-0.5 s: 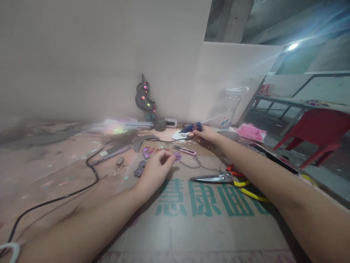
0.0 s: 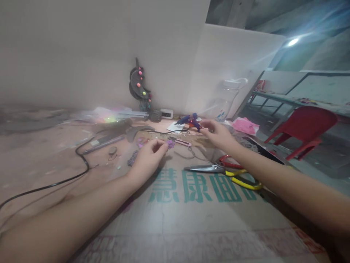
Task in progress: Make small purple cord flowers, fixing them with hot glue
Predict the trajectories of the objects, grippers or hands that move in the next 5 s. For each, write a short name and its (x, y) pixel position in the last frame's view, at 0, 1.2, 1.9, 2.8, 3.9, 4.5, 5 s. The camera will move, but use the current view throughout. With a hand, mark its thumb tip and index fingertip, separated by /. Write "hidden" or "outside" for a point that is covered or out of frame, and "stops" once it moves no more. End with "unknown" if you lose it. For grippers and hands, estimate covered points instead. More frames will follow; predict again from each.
small purple cord flower: (171, 144) (175, 151) (179, 158) (176, 156) hidden hidden hidden
gray yarn strand: (191, 153) (185, 158) hidden hidden hidden hidden (186, 155)
left hand: (169, 144)/(167, 149) (174, 150)/(172, 155) (177, 157)/(175, 162) (172, 157)/(175, 157) (176, 151)/(176, 156) (179, 157)/(179, 165) (177, 157)/(173, 159)
right hand: (199, 129)/(199, 125) (187, 151)/(183, 154) (185, 152)/(181, 154) (186, 152)/(182, 156) (186, 153)/(182, 156) (184, 158)/(182, 160) unknown

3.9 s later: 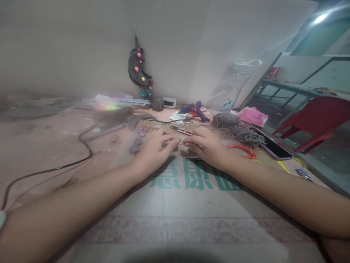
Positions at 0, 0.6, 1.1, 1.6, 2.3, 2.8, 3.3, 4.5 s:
small purple cord flower: hidden hidden hidden hidden (174, 149) (182, 146) stops
left hand: (178, 140)/(178, 145) (181, 146)/(181, 154) (179, 146)/(175, 148) (180, 149)/(177, 151) (184, 152)/(180, 141) (180, 143)/(183, 151) (182, 148)/(180, 153) (182, 150)/(183, 154)

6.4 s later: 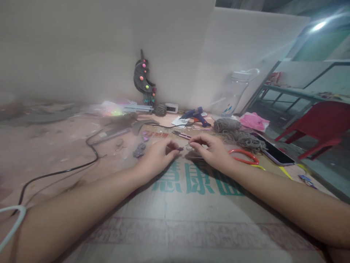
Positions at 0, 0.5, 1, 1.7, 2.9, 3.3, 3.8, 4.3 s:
left hand: (179, 151)/(178, 151) (183, 153)/(185, 149) (182, 151)/(185, 153) (184, 151)/(184, 157) (182, 150)/(180, 153) stops
right hand: (191, 143)/(190, 145) (191, 146)/(188, 148) (188, 148)/(187, 149) (187, 150)/(186, 150) (184, 150)/(180, 145) (184, 148)/(180, 145) (186, 145)/(183, 146) (183, 147)/(186, 149)

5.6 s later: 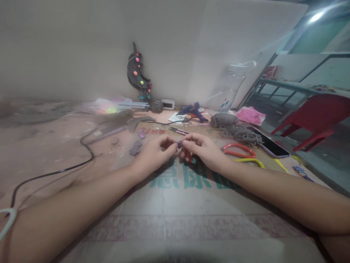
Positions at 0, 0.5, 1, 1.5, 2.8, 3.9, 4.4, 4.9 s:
left hand: (178, 145)/(177, 149) (178, 145)/(177, 149) (179, 143)/(179, 146) (175, 138)/(179, 139) (177, 148)/(175, 152) (178, 143)/(176, 147) stops
right hand: (180, 143)/(182, 145) (178, 145)/(183, 146) (179, 143)/(182, 146) (180, 143)/(182, 145) (179, 148)/(182, 150) (184, 136)/(183, 141) (182, 145)/(182, 148) (180, 145)/(179, 139)

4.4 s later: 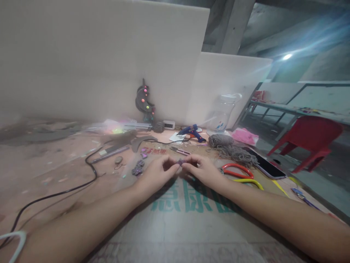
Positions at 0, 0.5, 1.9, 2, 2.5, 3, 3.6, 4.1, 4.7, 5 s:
blue hot glue gun: (190, 131) (190, 131) (190, 131) (190, 131) (190, 131) (191, 128) (209, 146) (209, 161) (206, 165) (206, 165)
right hand: (182, 165)/(182, 168) (181, 165)/(180, 159) (187, 155)/(185, 160) (190, 152)/(189, 156) (199, 138)/(198, 129) (193, 136)/(193, 132) (202, 154)/(203, 156) (201, 166)/(202, 165) (199, 170)/(203, 169) (199, 171)/(205, 169)

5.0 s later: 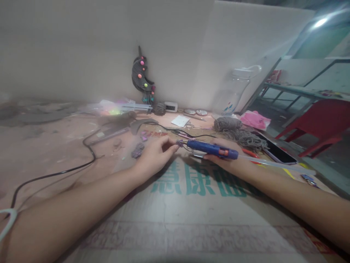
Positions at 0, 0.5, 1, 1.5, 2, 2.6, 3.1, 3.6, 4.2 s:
blue hot glue gun: (212, 149) (213, 148) (213, 148) (213, 148) (213, 147) (213, 148) (213, 148) (214, 146) (210, 127)
right hand: (203, 155)/(210, 154) (202, 155)/(210, 154) (202, 153)/(208, 153) (203, 154)/(211, 154) (205, 153)/(213, 154) (204, 152)/(211, 153) (203, 153)/(208, 153) (205, 151)/(208, 150) (205, 132)/(203, 132)

